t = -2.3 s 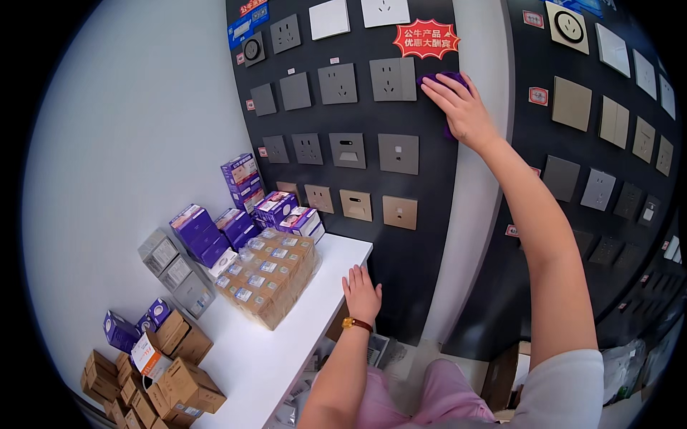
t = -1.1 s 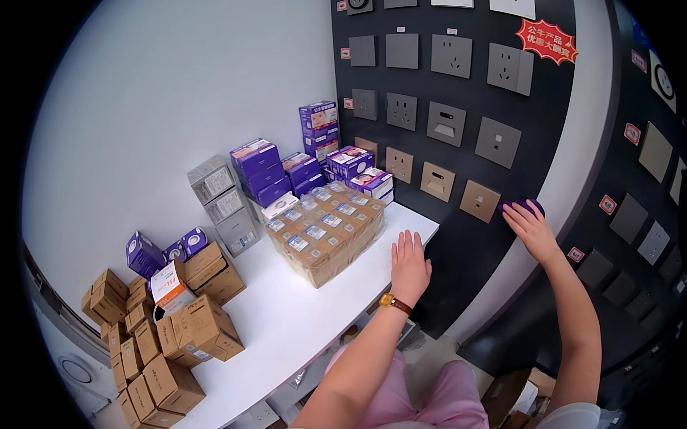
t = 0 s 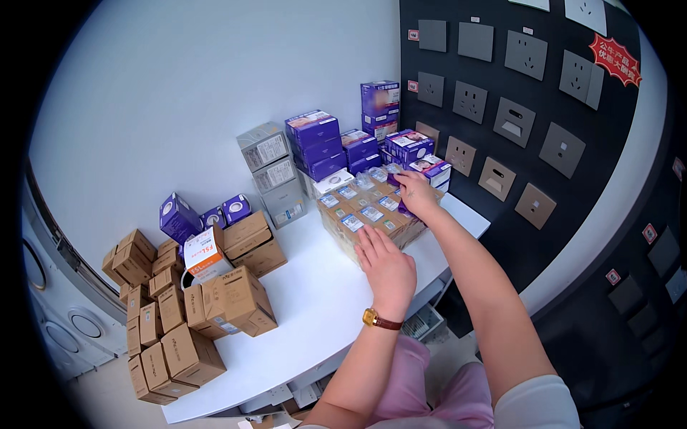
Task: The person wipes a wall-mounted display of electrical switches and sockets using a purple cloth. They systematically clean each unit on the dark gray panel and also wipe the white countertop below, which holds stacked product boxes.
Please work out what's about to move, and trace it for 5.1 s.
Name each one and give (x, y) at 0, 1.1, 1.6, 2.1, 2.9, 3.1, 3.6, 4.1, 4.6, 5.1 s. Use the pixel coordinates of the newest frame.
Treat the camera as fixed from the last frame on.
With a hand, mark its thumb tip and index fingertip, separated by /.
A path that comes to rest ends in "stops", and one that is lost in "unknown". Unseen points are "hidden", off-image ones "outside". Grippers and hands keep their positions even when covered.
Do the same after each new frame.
purple cloth: (407, 199) (392, 204) (413, 211) (424, 247) (318, 339) (375, 311) (370, 316) (333, 345) (440, 252) (365, 318)
left hand: (401, 256)/(375, 231) (407, 252)/(377, 228) (406, 250)/(377, 228) (451, 268)/(439, 237) (330, 354)/(321, 335) (379, 337)/(387, 311) (369, 343)/(382, 315) (336, 365)/(342, 340) (435, 271)/(447, 257) (357, 336)/(381, 313)
right hand: (398, 187)/(391, 179) (374, 195)/(377, 184) (411, 201)/(408, 193) (445, 229)/(425, 235) (439, 291)/(438, 259) (438, 291)/(439, 259) (443, 290)/(439, 260) (436, 291)/(437, 261) (447, 325)/(449, 307) (453, 334)/(453, 319)

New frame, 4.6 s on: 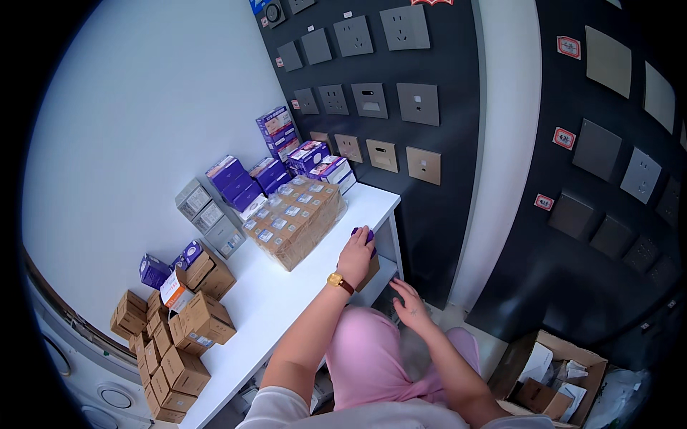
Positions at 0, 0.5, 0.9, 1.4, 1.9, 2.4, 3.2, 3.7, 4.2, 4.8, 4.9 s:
purple cloth: (364, 236) (304, 310) (267, 350) (422, 242) (506, 259) (605, 131) (621, 154) (600, 137) (565, 164) (585, 194) (570, 196)
left hand: (365, 254)/(372, 238) (304, 327)/(316, 303) (271, 364)/(277, 342) (424, 253)/(432, 219) (499, 288)/(503, 251) (496, 276)/(498, 240) (490, 279)/(495, 246) (489, 276)/(492, 243) (490, 275)/(493, 242) (491, 281)/(498, 261) (489, 283)/(498, 263)
right hand: (394, 300)/(391, 283) (402, 307)/(397, 293) (410, 310)/(405, 297) (437, 292)/(433, 272) (502, 269)/(503, 252) (606, 157)/(606, 124) (624, 176)/(626, 147) (612, 158)/(608, 123) (576, 181)/(566, 155) (572, 216)/(578, 192) (552, 213)/(554, 192)

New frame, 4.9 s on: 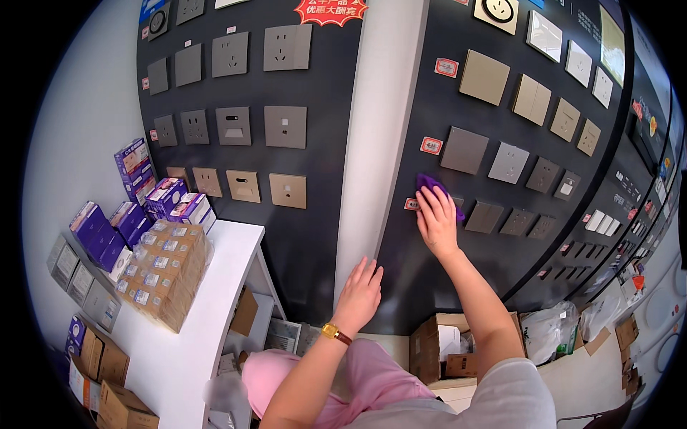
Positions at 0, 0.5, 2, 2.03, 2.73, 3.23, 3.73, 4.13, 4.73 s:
purple cloth: (436, 193) (441, 194) (479, 227) (480, 227) (483, 243) (504, 235) (488, 250) (393, 193) (284, 149)
right hand: (420, 212)/(419, 193) (441, 212)/(429, 193) (479, 234)/(483, 215) (482, 233)/(487, 214) (487, 246)/(495, 227) (506, 237)/(520, 222) (491, 255)/(496, 236) (405, 203)/(388, 184) (287, 156)/(269, 140)

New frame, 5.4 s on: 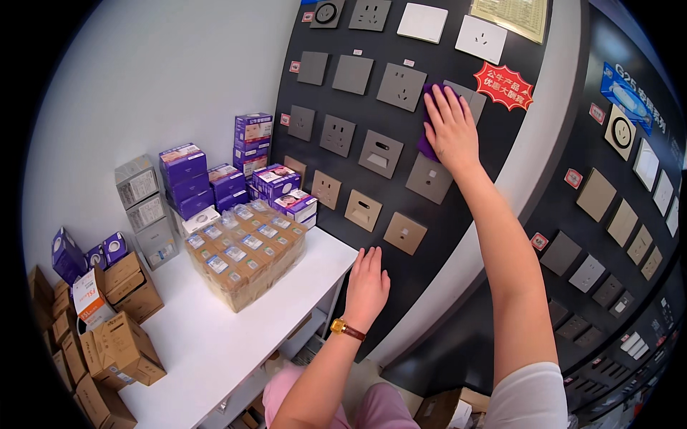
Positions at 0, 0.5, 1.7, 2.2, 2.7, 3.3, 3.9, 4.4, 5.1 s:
purple cloth: (432, 121) (408, 92) (347, 139) (353, 180) (355, 200) (365, 201) (424, 226) (382, 253) (282, 228)
left hand: (383, 272)/(376, 249) (390, 274)/(383, 251) (388, 281)/(379, 255) (375, 276)/(365, 251) (376, 277)/(365, 253) (377, 277)/(366, 255) (382, 279)/(372, 256) (396, 272)/(371, 246) (295, 244)/(278, 226)
right hand: (429, 123)/(430, 94) (417, 91)/(408, 72) (351, 136)/(340, 121) (336, 187)/(324, 173) (344, 218)/(333, 209) (370, 221)/(358, 209) (426, 246)/(413, 227) (403, 247)/(383, 243) (305, 265)/(319, 250)

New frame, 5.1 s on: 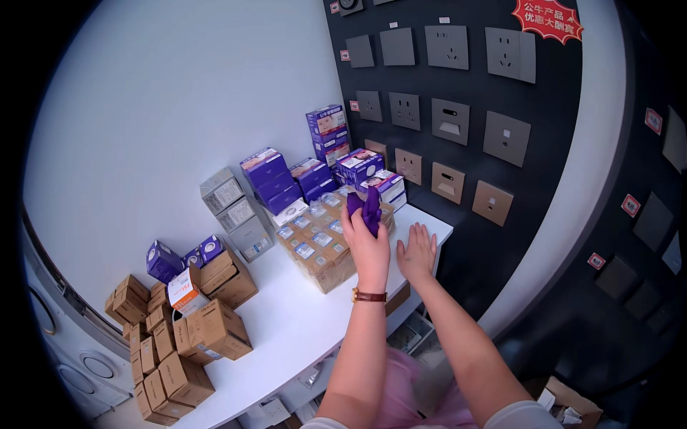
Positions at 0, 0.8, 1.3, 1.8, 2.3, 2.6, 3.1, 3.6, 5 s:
purple cloth: (366, 210) (317, 218) (326, 213) (324, 240) (351, 228) (316, 250) (363, 225) (436, 177) (492, 41)
left hand: (380, 224)/(362, 209) (349, 220)/(338, 210) (353, 214)/(344, 200) (359, 242)/(354, 222) (371, 238)/(382, 210) (329, 271)/(341, 241) (389, 228)/(390, 203) (436, 197)/(440, 171) (434, 189)/(425, 148)
right hand: (399, 244)/(412, 227) (392, 245)/(407, 228) (397, 244)/(410, 226) (393, 245)/(408, 226) (395, 245)/(408, 227) (395, 245)/(409, 226) (397, 248)/(413, 226) (403, 257)/(410, 237) (500, 60)/(489, 27)

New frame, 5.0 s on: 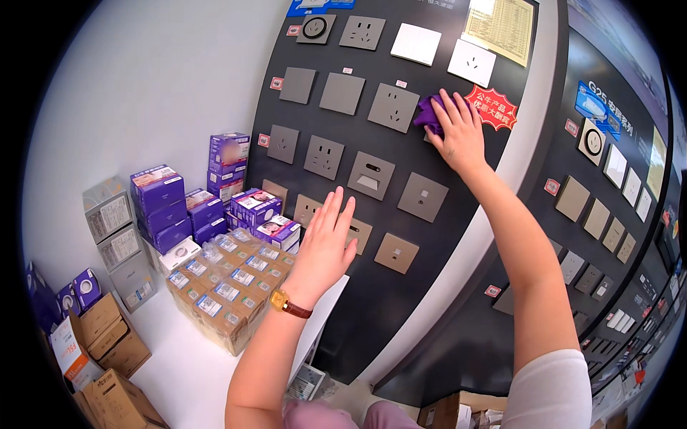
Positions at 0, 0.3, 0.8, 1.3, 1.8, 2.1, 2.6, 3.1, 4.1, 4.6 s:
purple cloth: (432, 113) (413, 141) (392, 98) (346, 110) (329, 116) (327, 164) (415, 162) (443, 180) (380, 208) (448, 174)
left hand: (352, 240)/(352, 199) (353, 239)/(353, 199) (349, 243)/(350, 205) (344, 239)/(343, 200) (336, 234)/(332, 195) (344, 239)/(341, 202) (351, 244)/(350, 208) (352, 245)/(351, 209) (358, 253)/(357, 218) (357, 259)/(358, 226)
right hand: (431, 130)/(435, 101) (430, 145)/(414, 130) (370, 115)/(376, 88) (360, 116)/(341, 106) (327, 130)/(314, 119) (327, 184)/(313, 176) (425, 176)/(399, 162) (446, 190)/(429, 171) (376, 231)/(367, 220) (458, 187)/(442, 170)

